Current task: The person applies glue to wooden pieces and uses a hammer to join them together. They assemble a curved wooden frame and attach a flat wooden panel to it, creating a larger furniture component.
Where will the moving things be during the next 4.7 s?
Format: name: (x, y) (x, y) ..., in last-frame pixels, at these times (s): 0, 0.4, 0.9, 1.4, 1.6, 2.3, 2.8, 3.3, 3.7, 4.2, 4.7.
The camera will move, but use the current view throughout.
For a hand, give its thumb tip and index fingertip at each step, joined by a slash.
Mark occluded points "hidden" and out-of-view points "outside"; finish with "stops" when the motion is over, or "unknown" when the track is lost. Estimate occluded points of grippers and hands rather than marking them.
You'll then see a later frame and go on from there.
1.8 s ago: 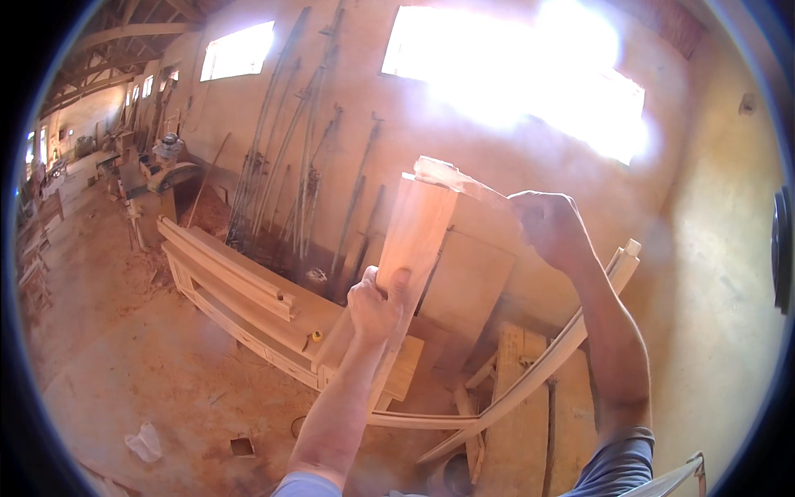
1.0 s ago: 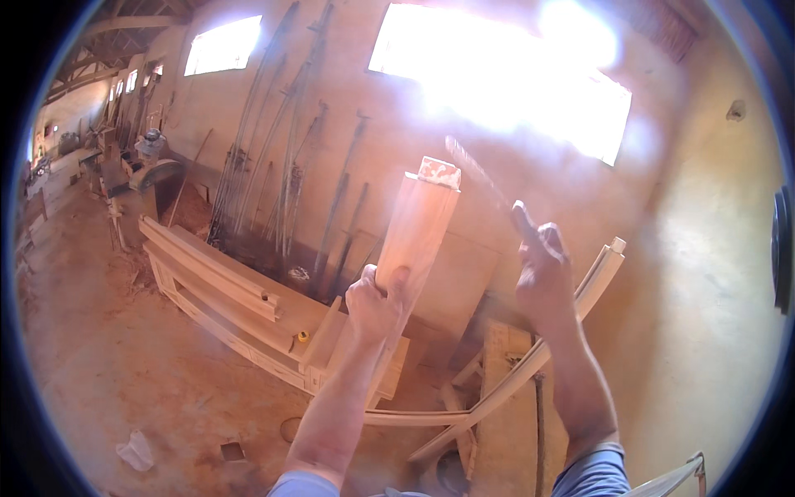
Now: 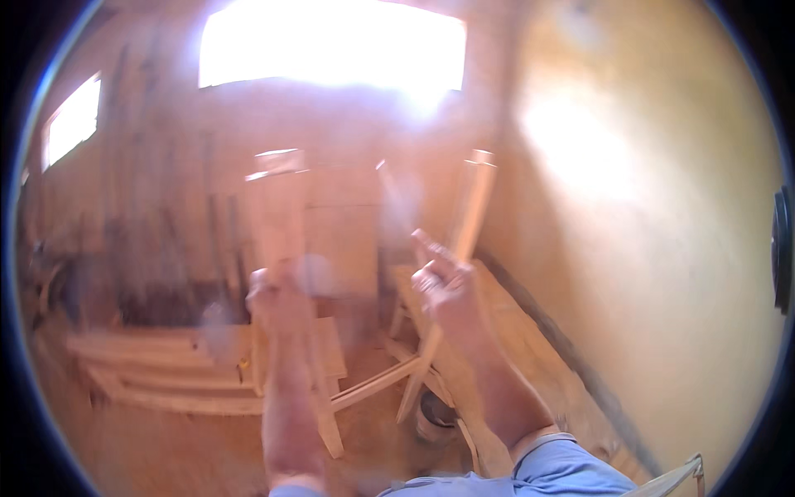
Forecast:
flat wooden glue stick: (400, 209) (530, 239) (522, 166) (528, 194) (519, 180) (544, 345) (564, 471) (583, 496) stops
U-shaped wooden frame: (286, 292) (278, 291) (276, 301) (277, 292) (272, 292) (255, 314) (335, 367) (425, 311) (549, 354) (571, 364) (600, 363)
left hand: (284, 259)/(290, 273) (267, 261)/(262, 262) (265, 279)/(262, 279) (266, 275)/(268, 279) (263, 274)/(261, 277) (227, 279)/(214, 279) (318, 262)/(309, 254) (438, 317)/(432, 291) (585, 344)/(541, 297) (610, 306)/(586, 271) (659, 243)/(651, 208)
right hand: (422, 273)/(420, 236) (524, 287)/(525, 264) (524, 197)/(522, 180) (531, 223)/(518, 209) (519, 208)/(505, 199) (535, 377)/(526, 378) (553, 486)/(546, 488) outside (491, 423)/(505, 412) (520, 411)/(535, 407) (537, 423)/(551, 416)

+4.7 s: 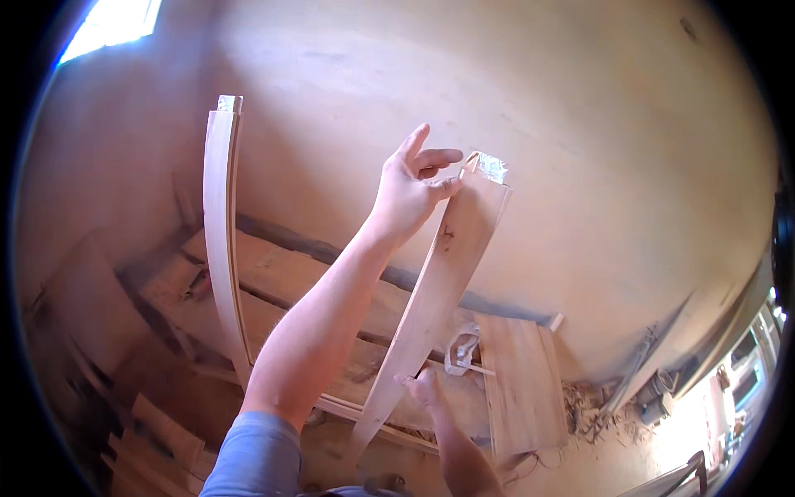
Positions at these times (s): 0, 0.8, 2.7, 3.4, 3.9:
U-shaped wooden frame: (425, 311) (426, 301) (424, 318) (444, 351) (475, 358)
left hand: (461, 180)/(422, 131) (468, 174)/(423, 131) (232, 319)/(216, 305) (225, 298)/(235, 296) (240, 317)/(244, 309)
right hand: (395, 376)/(398, 360) (387, 378)/(392, 362) (390, 380)/(401, 371) (471, 380)/(476, 374) (473, 381)/(467, 379)

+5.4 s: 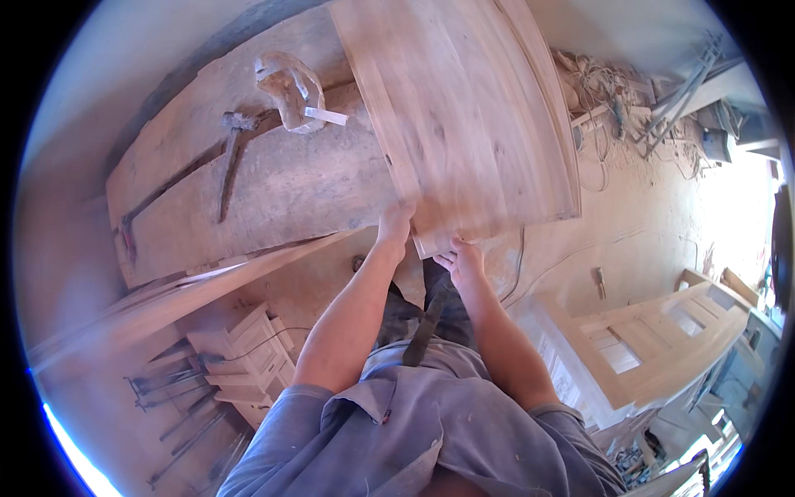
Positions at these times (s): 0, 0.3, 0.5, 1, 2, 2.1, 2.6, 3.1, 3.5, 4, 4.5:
left hand: (410, 200)/(415, 206) (398, 199)/(409, 210) (381, 202)/(393, 214) (373, 230)/(389, 247) (139, 427)/(147, 402) (126, 437)/(132, 409) unknown
right hand: (453, 234)/(448, 235) (523, 239)/(512, 235) (582, 205)/(579, 204) (570, 175)/(568, 192) outside/(557, 448) outside/(515, 494) unknown

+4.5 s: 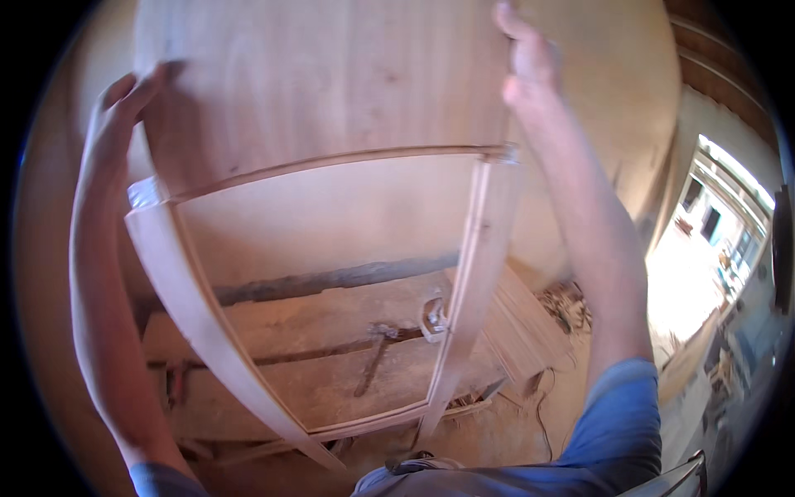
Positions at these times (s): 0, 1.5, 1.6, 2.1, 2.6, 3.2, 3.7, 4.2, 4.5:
U-shaped wooden frame: (475, 292) (475, 292) (475, 292) (475, 292) (475, 292) (480, 293) (488, 297) (464, 312) (475, 314)
wide flat wooden panel: (329, 68) (356, 79) (344, 94) (332, 184) (329, 283) (329, 283) (334, 270) (331, 288) (347, 287)
left hand: (179, 58)/(174, 76) (190, 89)/(182, 92) (202, 81)/(190, 91) (180, 45)/(160, 49) (143, 97)/(110, 87) (217, 307)/(198, 285) (209, 338)/(217, 330) (217, 352)/(222, 340) (240, 349)/(231, 339)
right hand: (516, 10)/(509, 19) (505, 59)/(495, 56) (512, 66)/(500, 62) (546, 83)/(545, 66) (538, 203)/(525, 191) (492, 279)/(489, 266) (498, 279)/(493, 269) (482, 287)/(486, 278) (493, 287)/(490, 275)

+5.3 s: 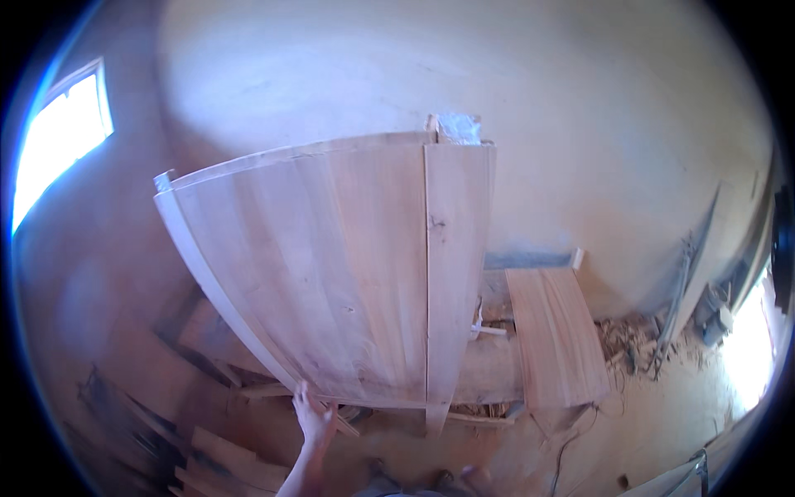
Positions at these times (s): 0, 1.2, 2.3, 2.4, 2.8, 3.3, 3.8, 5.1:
flat wooden glue stick: (489, 331) (489, 331) (489, 331) (489, 331) (489, 331) (489, 331) (483, 320) (482, 311)
U-shaped wooden frame: (452, 286) (325, 358) stops
wide flat wooden panel: (329, 273) (379, 315) stops
short grooved wooden rail: hidden (204, 495) (198, 493) (186, 484) (209, 488) (274, 484) (268, 480) outside
left hand: (334, 403)/(305, 382) outside outside outside outside/(230, 489) (246, 480)/(253, 463) (258, 479)/(264, 463) outside
right hand: (458, 469)/(461, 469) (459, 457)/(457, 453) outside outside outside (502, 435)/(499, 430) (492, 335)/(489, 328) (480, 318)/(473, 324)

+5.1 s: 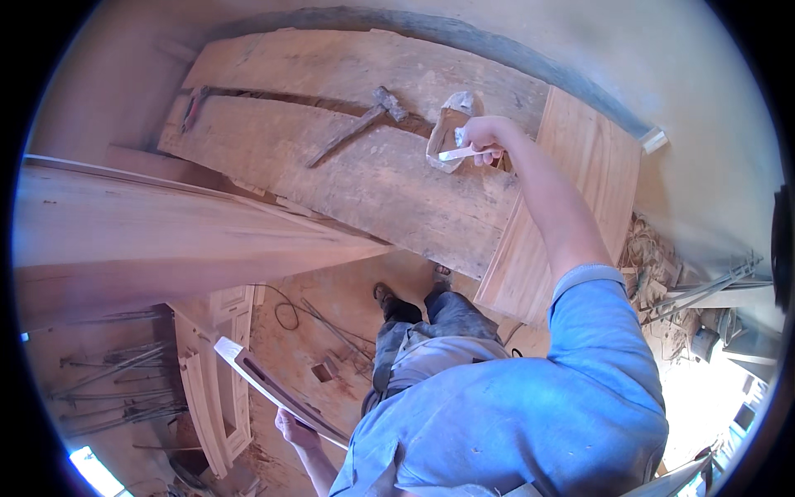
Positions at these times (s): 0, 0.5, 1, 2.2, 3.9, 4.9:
flat wooden glue stick: (467, 152) (463, 184) (301, 387) (253, 394) (306, 432) (297, 438)
short grooved wooden rail: (283, 398) (285, 384) (274, 408) (247, 422) (249, 427) (253, 439)
left hand: (276, 410)/(295, 407) (276, 390)/(294, 382) (282, 367)/(300, 373) (248, 396)/(267, 391) (256, 422)/(261, 401) (261, 429)/(252, 418)
right hand: (476, 150)/(466, 153) (488, 205)/(473, 189) (358, 392)/(340, 368) (295, 397)/(275, 377) (348, 424)/(328, 414) (345, 432)/(328, 423)

